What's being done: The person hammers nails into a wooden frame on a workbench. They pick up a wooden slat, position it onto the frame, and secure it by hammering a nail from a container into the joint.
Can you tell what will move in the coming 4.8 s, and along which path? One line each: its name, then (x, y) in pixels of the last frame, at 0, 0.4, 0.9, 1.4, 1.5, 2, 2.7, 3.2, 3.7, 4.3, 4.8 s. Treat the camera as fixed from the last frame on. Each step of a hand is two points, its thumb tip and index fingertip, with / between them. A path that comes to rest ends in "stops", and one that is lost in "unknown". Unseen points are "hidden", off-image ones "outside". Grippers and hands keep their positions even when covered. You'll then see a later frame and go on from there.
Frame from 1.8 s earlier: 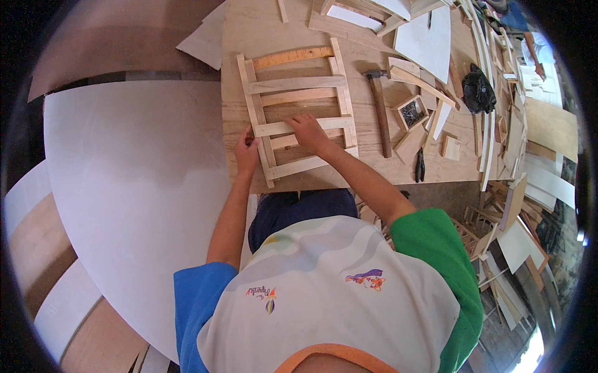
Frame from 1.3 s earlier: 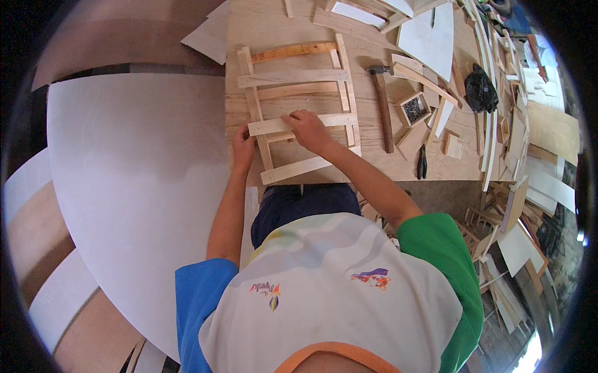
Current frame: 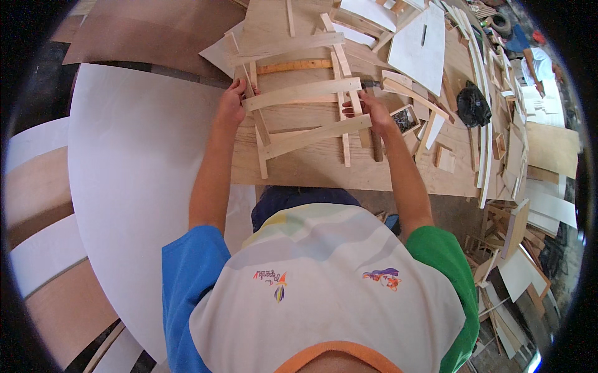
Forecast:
wooden frame with three pale slats: (303, 92) (310, 109) (313, 101) (314, 112) (315, 111) (325, 95) (325, 86) (327, 86) (326, 87) (314, 102) (306, 118)
left hand: (242, 79)/(248, 79) (255, 91)/(260, 93) (259, 91)/(261, 89) (253, 84)/(245, 77) (256, 84)/(253, 77) (276, 130)/(277, 128) (287, 141)/(276, 124) (289, 145)/(278, 130) (288, 145)/(277, 133) (280, 157)/(270, 144) (273, 160)/(272, 158)
right hand: (361, 90)/(349, 95) (361, 106)/(356, 111) (363, 101)/(356, 104) (363, 111)/(358, 116) (365, 111)/(359, 116) (376, 102)/(368, 106) (375, 98)/(367, 100) (377, 95)/(369, 97) (375, 93)/(368, 95) (360, 102)/(354, 107) (345, 119)/(347, 119)

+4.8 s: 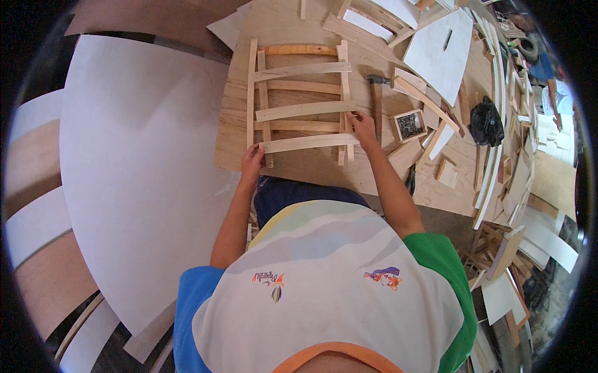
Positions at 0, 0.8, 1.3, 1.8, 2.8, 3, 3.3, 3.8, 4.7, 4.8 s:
left hand: (263, 147)/(263, 145) (261, 143)/(264, 140) (261, 137)/(254, 131) (265, 141)/(251, 128) stops
right hand: (347, 114)/(350, 114) (345, 126)/(351, 116) (335, 126)/(345, 115) (334, 123)/(343, 113) (333, 125)/(340, 118) (337, 139)/(341, 128) (335, 148)/(339, 129) (342, 144)/(343, 129) (336, 150)/(339, 128) (335, 148)/(340, 128)

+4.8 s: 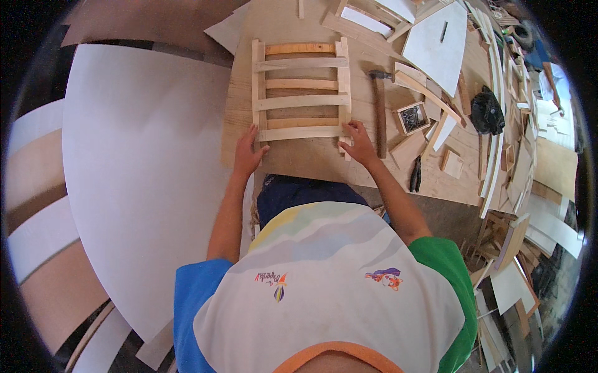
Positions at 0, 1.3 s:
left hand: (266, 147)/(255, 125) (265, 86)/(261, 72)
right hand: (342, 144)/(345, 124) (338, 84)/(345, 65)

